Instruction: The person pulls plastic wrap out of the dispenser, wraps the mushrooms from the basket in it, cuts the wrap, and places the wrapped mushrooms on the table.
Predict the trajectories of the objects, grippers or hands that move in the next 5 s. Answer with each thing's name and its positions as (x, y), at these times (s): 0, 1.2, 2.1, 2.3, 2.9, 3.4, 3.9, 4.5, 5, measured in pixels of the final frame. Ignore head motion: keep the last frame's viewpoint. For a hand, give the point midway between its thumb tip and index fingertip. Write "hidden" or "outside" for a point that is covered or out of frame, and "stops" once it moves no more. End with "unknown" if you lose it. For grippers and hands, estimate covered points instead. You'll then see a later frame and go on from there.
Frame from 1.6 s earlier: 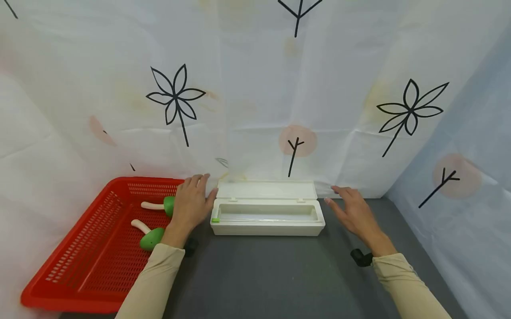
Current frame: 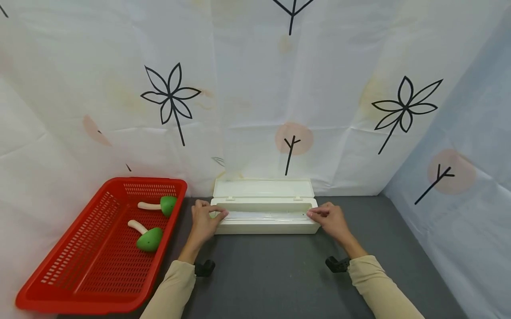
clear plastic wrap: (267, 215) (267, 183) (270, 170) (270, 168) (272, 175) (274, 183) (273, 198) (270, 215) (271, 227)
left hand: (225, 214) (221, 162) (214, 137) (213, 133) (210, 148) (210, 167) (207, 187) (210, 195) (215, 201)
right hand: (308, 214) (319, 165) (335, 141) (338, 137) (346, 149) (351, 168) (356, 184) (349, 196) (339, 204)

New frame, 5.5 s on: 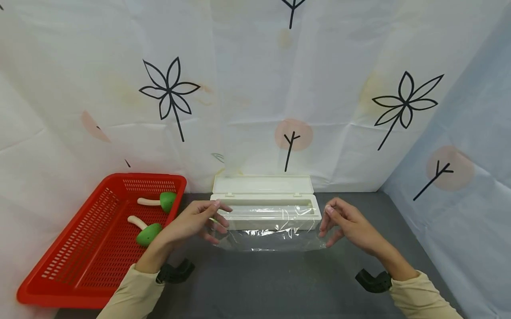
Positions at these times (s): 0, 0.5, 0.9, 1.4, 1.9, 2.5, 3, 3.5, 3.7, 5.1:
clear plastic wrap: (270, 232) (270, 252) (270, 261) (271, 269) stops
left hand: (226, 211) (233, 243) (235, 271) (240, 274) (233, 261) (232, 256) (225, 242) (156, 212) (138, 213) (136, 231)
right hand: (325, 216) (317, 243) (317, 268) (307, 269) (303, 263) (307, 268) stops

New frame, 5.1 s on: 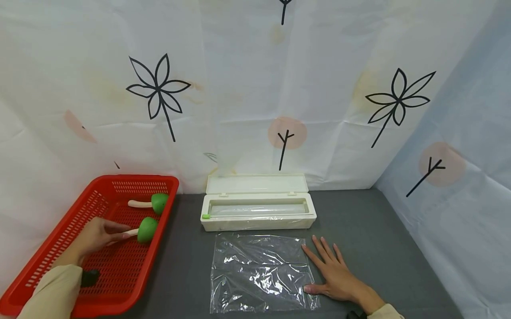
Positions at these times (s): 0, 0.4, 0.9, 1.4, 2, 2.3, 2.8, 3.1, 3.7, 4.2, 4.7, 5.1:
green-capped toy mushroom: (142, 230) (143, 232) (140, 227) (137, 209) (189, 209) (225, 224) (270, 247) (277, 252) (275, 255) stops
left hand: (126, 235) (126, 237) (121, 233) (115, 216) (168, 217) (206, 230) (251, 250) (260, 253) stops

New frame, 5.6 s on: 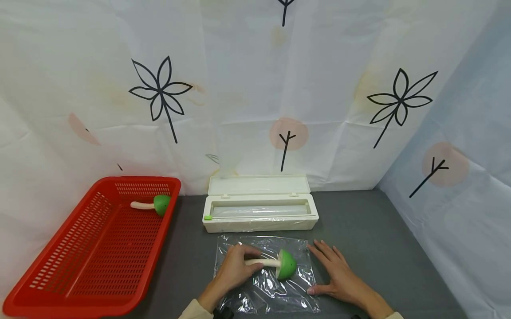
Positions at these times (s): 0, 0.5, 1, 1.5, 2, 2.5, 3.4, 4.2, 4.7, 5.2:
clear plastic wrap: (265, 273) (265, 273) (265, 273) (265, 273) (264, 270) (265, 260) (264, 250) (264, 239) (264, 240) (265, 247)
green-capped toy mushroom: (278, 263) (277, 266) (277, 265) (277, 265) (277, 265) (277, 265) (272, 249) (267, 240) (266, 241) (272, 253)
left hand: (261, 261) (261, 263) (236, 267) (222, 306) (221, 308) (219, 286) (218, 264) (222, 227) (222, 227) (224, 231)
right hand: (307, 268) (307, 270) (308, 273) (312, 304) (311, 305) (312, 284) (312, 267) (306, 225) (305, 226) (304, 231)

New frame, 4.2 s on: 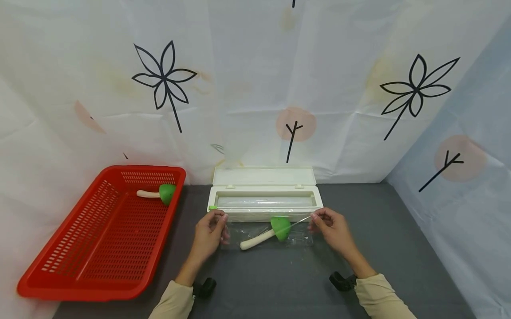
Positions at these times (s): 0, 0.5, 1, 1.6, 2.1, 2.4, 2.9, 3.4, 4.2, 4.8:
clear plastic wrap: (268, 231) (268, 232) (269, 239) (268, 238) (267, 248) (266, 245) (266, 238) (265, 235) (264, 236) (251, 237)
green-capped toy mushroom: (271, 232) (270, 233) (275, 245) (274, 243) (273, 254) (272, 253) (270, 243) (269, 237) stops
left hand: (227, 218) (227, 218) (229, 222) (227, 223) (228, 235) (226, 229) (225, 218) (223, 218) (217, 211) (220, 210)
right hand: (311, 218) (310, 220) (309, 224) (308, 225) (309, 237) (308, 234) (308, 223) (308, 222) stops

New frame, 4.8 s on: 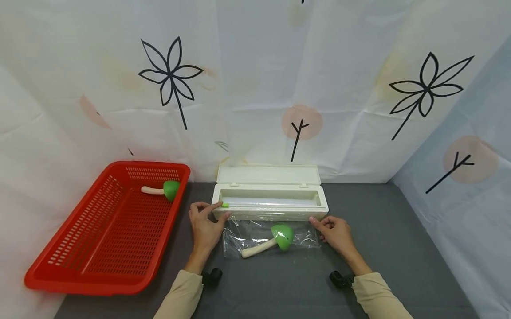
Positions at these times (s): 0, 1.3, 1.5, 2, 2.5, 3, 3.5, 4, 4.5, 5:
right hand: (315, 225) (263, 208) (247, 206) (231, 206) (229, 206) (230, 206) (230, 207) (228, 209) (231, 209) (238, 206)

